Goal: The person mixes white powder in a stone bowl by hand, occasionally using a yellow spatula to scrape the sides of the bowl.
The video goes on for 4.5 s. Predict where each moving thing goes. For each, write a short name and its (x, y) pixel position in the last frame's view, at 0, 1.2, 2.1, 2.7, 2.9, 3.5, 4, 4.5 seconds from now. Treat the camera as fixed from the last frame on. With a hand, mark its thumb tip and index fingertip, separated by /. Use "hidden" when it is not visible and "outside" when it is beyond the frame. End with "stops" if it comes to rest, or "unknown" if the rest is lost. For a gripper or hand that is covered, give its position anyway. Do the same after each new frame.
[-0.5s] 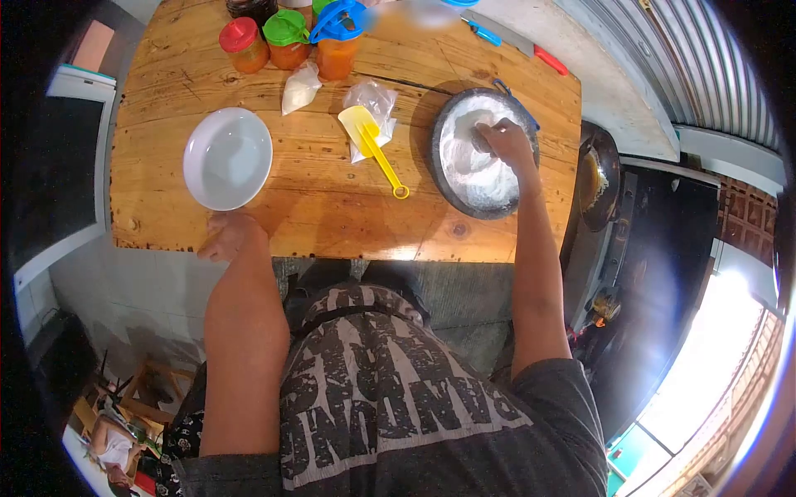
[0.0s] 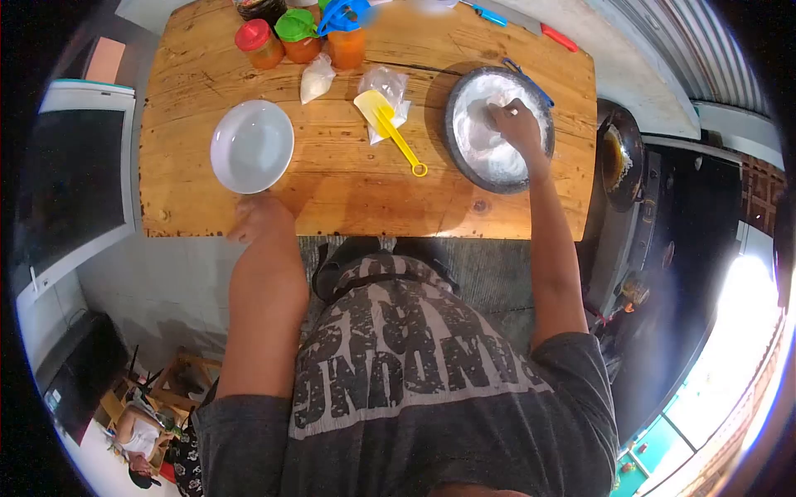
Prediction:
dark stone pestle: (495, 117) (503, 116) (505, 121) (497, 124) (510, 127) (494, 127) (503, 114) (508, 125)
left hand: (263, 199)/(236, 207) (240, 193)/(229, 220) (240, 186)/(229, 212) (240, 189)/(230, 214) stops
right hand: (492, 107)/(507, 114) (490, 112)/(509, 114) (497, 107)/(505, 119) (488, 115)/(508, 121) (507, 114)/(513, 133) (487, 118)/(504, 127) (494, 107)/(512, 116) (498, 114)/(512, 125)

